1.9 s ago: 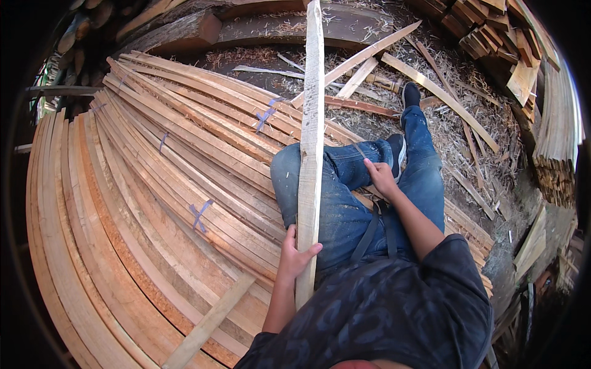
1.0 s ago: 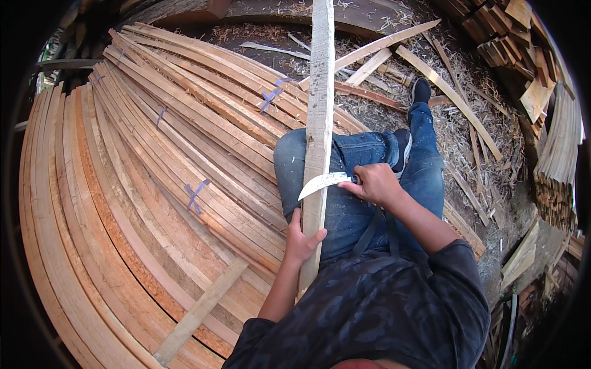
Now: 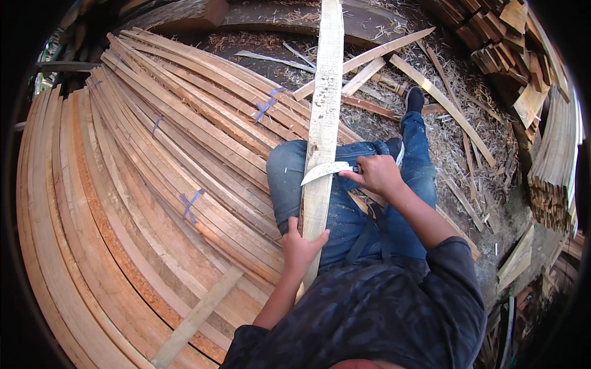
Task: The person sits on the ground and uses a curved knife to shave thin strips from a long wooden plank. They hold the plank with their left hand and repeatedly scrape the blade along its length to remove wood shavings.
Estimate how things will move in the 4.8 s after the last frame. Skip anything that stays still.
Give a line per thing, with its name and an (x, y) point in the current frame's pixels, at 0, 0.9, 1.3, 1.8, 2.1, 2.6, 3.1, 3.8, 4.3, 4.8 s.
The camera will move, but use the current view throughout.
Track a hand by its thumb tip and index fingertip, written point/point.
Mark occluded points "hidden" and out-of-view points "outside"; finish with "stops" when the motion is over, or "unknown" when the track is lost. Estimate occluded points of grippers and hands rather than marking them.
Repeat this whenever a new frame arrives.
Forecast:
long pale wooden plank: (322, 143) (319, 143) (319, 136) (319, 138) (318, 137) (317, 139) (317, 130) (318, 136) (330, 132) (328, 138)
curved knife: (336, 167) (351, 121) (355, 106) (344, 106) (345, 112) (341, 134) (351, 126) (337, 172) (390, 85) (330, 166)
left hand: (327, 231)/(301, 222) (326, 229)/(304, 222) (326, 227)/(304, 220) (327, 224)/(302, 219) (327, 225)/(303, 219) (324, 223)/(302, 219) (325, 226)/(300, 220) (314, 231)/(303, 213) (320, 237)/(300, 223) (321, 245)/(299, 236)
right hand: (341, 174)/(366, 172) (357, 128)/(379, 134) (362, 114)/(382, 122) (348, 113)/(370, 122) (351, 120)/(373, 125) (345, 142)/(366, 143) (359, 134)/(377, 136) (342, 180)/(353, 186) (400, 97)/(417, 113) (340, 171)/(367, 162)

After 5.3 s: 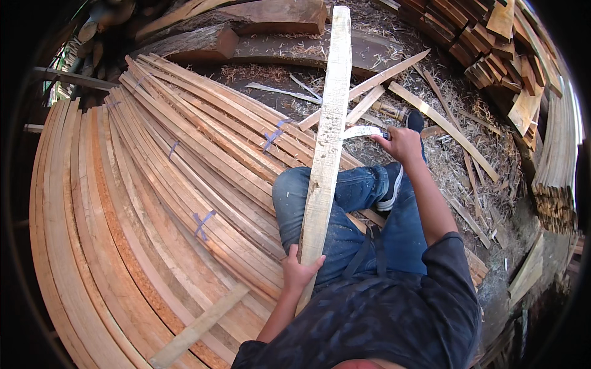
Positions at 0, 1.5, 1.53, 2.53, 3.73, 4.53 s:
long pale wooden plank: (327, 155) (338, 156) (336, 155) (332, 156) (327, 176) (331, 170)
curved knife: (368, 131) (348, 117) (343, 123) (340, 138) (335, 200) (363, 175)
left hand: (324, 257)/(303, 250) (332, 258)/(308, 251) (332, 258)/(309, 251) (329, 258)/(305, 253) (317, 276)/(307, 266) (321, 274)/(314, 264)
right hand: (372, 137)/(392, 140) (353, 123)/(380, 129) (350, 132)/(377, 135) (346, 140)/(371, 142) (340, 207)/(362, 202) (372, 176)/(392, 182)

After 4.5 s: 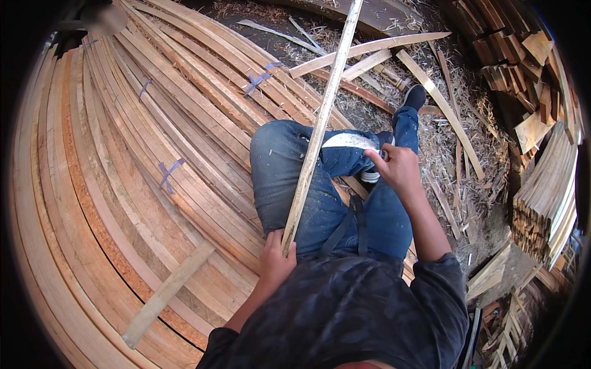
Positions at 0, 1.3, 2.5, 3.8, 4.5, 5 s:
long pale wooden plank: (320, 127) (310, 126) (318, 115) (306, 115) (311, 106) (315, 99)
curved knife: (357, 142) (317, 141) (339, 87) (343, 156) (348, 148) (347, 140)
left hand: (293, 242)/(286, 231) (292, 238)/(283, 226) (295, 234)/(283, 219) (279, 251)/(271, 239) (277, 239)/(272, 225) (282, 237)/(281, 225)
right hand: (368, 147)/(388, 158) (321, 150)/(349, 143) (346, 106)/(373, 108) (340, 170)/(347, 173) (342, 167)/(347, 167) (334, 159)/(339, 165)

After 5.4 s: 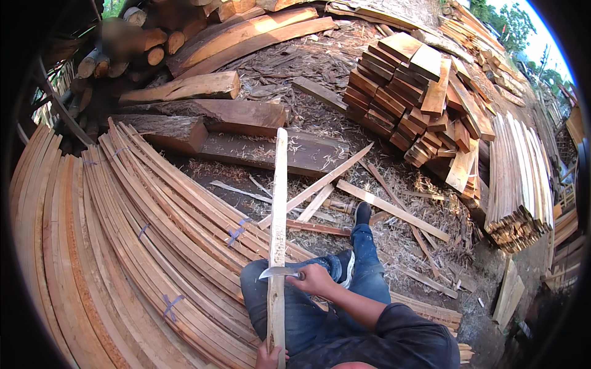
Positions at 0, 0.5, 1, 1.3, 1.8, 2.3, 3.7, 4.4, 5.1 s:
curved knife: (284, 271) (317, 198) (304, 195) (288, 256) (305, 189) (313, 178) (275, 214) (281, 199) (334, 250)
left hand: (277, 348)/(275, 340) (287, 344)/(282, 342) (289, 344)/(280, 344) (291, 347)/(281, 346) (292, 348)/(280, 345) (289, 347)/(278, 344) (283, 349)/(281, 345) stops
right hand: (290, 280)/(302, 280) (331, 215)/(337, 216) (317, 209)/(324, 209) (304, 254)/(312, 251) (315, 205)/(324, 204) (316, 191)/(321, 196) (290, 220)/(296, 218) (296, 205)/(301, 205) (327, 250)/(335, 255)

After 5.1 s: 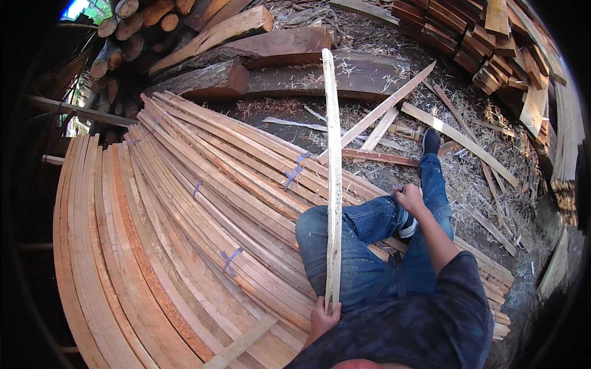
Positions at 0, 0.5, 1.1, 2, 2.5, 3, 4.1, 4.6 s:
long pale wooden plank: (335, 184) (365, 200) (362, 191) (361, 187) (363, 192) (363, 188) (358, 192) (355, 181)
curved knife: (400, 189) (377, 175) (398, 154) (376, 168) (380, 104) (379, 149) (375, 149) (374, 188)
left hand: (339, 303)/(330, 303) (336, 317)/(316, 308) (341, 316)/(320, 300) (352, 311)/(326, 302) (352, 309)/(325, 301) (350, 311)/(323, 303) (349, 307)/(325, 301) (347, 306)/(325, 299)
right hand: (393, 189)/(401, 194) (396, 182)/(401, 181) (417, 162)/(421, 159) (398, 164)/(404, 161) (404, 109)/(411, 107) (400, 151)/(405, 149) (398, 147)/(403, 146) (397, 184)/(396, 178)

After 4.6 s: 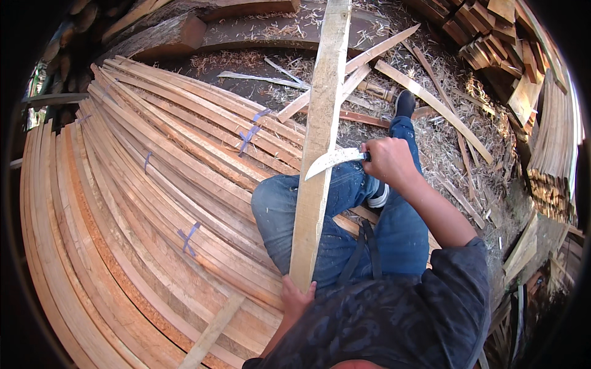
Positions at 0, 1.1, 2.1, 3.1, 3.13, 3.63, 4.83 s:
long pale wooden plank: (319, 143) (319, 142) (321, 161) (324, 158) (324, 154) (325, 164) (318, 169)
curved knife: (343, 156) (349, 165) (334, 142) (398, 76) (405, 74) (335, 148) (339, 122)
left hand: (314, 283)/(291, 275) (313, 282)/(291, 272) (318, 284)/(296, 286) (320, 288)/(299, 291) (319, 287)/(298, 290) (309, 294)/(296, 295) (309, 293)/(298, 280)
right hand: (370, 154)/(370, 146) (349, 178)/(357, 183) (349, 151)/(368, 156) (397, 85)/(411, 103) (405, 84)/(419, 102) (346, 157)/(368, 168) (346, 129)/(375, 131)

